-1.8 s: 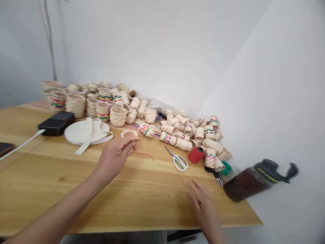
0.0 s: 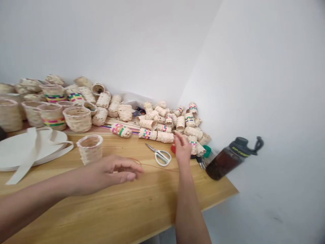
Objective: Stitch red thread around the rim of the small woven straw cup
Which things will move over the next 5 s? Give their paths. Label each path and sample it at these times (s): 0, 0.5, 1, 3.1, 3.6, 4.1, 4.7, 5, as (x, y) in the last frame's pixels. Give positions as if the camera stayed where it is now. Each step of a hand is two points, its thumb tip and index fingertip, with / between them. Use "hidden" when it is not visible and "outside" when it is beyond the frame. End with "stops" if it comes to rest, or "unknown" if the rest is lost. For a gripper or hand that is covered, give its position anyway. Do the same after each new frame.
red thread spool: (174, 148) (174, 148) (174, 148) (184, 156) (189, 154) (180, 165) (176, 147) (176, 147)
length of red thread: (155, 166) (174, 167) (175, 173) (91, 171) (87, 173) (81, 177) (93, 171) (90, 171)
left hand: (136, 177)/(143, 175) (174, 166)/(174, 164) (179, 160)/(176, 164) outside unknown
right hand: (175, 137)/(171, 134) (181, 164)/(181, 168) (192, 172)/(190, 168) (184, 165)/(184, 145) (189, 161)/(189, 141) (181, 178)/(180, 152) (187, 159)/(190, 146) (164, 160)/(161, 156)

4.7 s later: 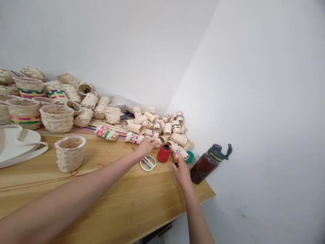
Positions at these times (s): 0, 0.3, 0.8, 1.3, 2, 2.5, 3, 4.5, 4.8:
white-handled scissors: (147, 162) (145, 161) (158, 189) (173, 176) (163, 181) (156, 168) (153, 165) (166, 174) (166, 174)
length of red thread: (69, 176) (66, 175) (65, 177) (78, 172) (65, 176) (70, 175) (76, 173) (88, 169) (87, 168)
left hand: (160, 142)/(159, 143) (162, 138)/(159, 141) (136, 156)/(132, 162) (150, 161)/(150, 159) (145, 158)/(143, 164) (144, 160)/(140, 165) (142, 164)/(141, 168) (119, 195)/(119, 201) (118, 189)/(120, 194)
right hand: (171, 163)/(175, 151) (148, 165)/(146, 161) (162, 193)/(156, 180) (172, 177)/(167, 173) (164, 178)/(159, 180) (154, 163)/(152, 167) (150, 166)/(151, 164) (158, 150)/(163, 140) (165, 152)/(166, 144)

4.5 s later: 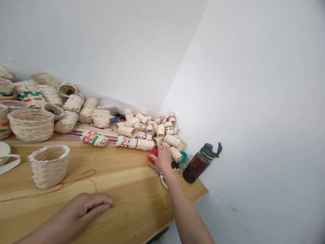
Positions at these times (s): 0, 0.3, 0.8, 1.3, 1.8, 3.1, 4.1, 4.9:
length of red thread: (74, 182) (72, 182) outside (27, 195) (32, 191) (60, 185) (58, 192) (67, 188)
left hand: (112, 207)/(112, 213) (111, 200)/(113, 206) (91, 164)/(97, 169) (68, 159)/(81, 165) (58, 163)/(71, 171) (60, 176)/(80, 175) (73, 176)/(73, 183) (76, 178)/(76, 186)
right hand: (152, 153)/(157, 142) (159, 154)/(160, 146) (118, 172)/(115, 164) (103, 183)/(107, 181) (85, 173)/(87, 160) (88, 171)/(84, 175) (83, 180)/(84, 175) (85, 179)/(84, 185)

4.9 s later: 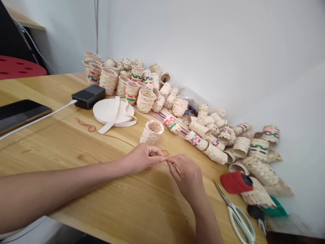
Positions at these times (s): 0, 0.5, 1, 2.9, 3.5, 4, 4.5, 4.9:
length of red thread: (157, 160) (157, 154) (163, 155) (151, 152) (159, 153) (161, 154) (172, 167) (166, 155)
left hand: (167, 158)/(162, 163) (166, 168)/(157, 175) (163, 153)/(159, 161) (167, 171)/(166, 175) (166, 169)/(164, 174) (165, 171)/(163, 175) (165, 170)/(164, 174) (167, 163)/(163, 173)
right hand: (169, 161)/(166, 165) (169, 159)/(165, 158) (165, 160)/(168, 166) (216, 151)/(219, 146) (175, 170)/(171, 162) (176, 169)/(175, 152) (223, 156)/(223, 157) (164, 170)/(162, 154)

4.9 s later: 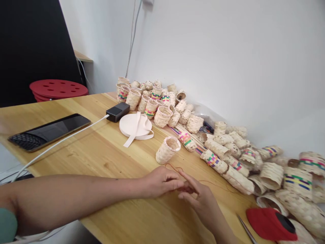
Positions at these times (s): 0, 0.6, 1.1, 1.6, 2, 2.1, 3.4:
length of red thread: (183, 174) (187, 176) (191, 176) (189, 175) (183, 174) (184, 176) (185, 184)
left hand: (185, 183)/(179, 193) (181, 179)/(184, 169) (178, 175)/(182, 164) (178, 171)/(178, 165) (182, 177)/(185, 172) (182, 178)/(185, 173) (180, 223)/(182, 232)
right hand: (181, 190)/(178, 171) (214, 178)/(210, 179) (235, 183)/(232, 181) (259, 190)/(256, 186) (183, 185)/(181, 177) (194, 182)/(190, 183) (176, 172)/(174, 169)

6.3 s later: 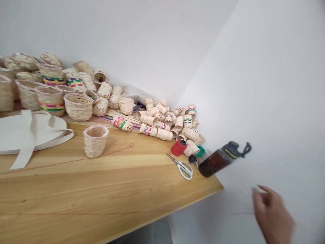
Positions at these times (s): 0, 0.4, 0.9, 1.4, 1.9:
white-handled scissors: (182, 167) (182, 168) (178, 157) (163, 170) (163, 170)
length of red thread: hidden hidden hidden (81, 180) (103, 160)
right hand: (257, 188)/(258, 186) (190, 175)/(190, 172) (182, 159)/(183, 161) (45, 190)/(63, 160) (156, 137)/(157, 141)

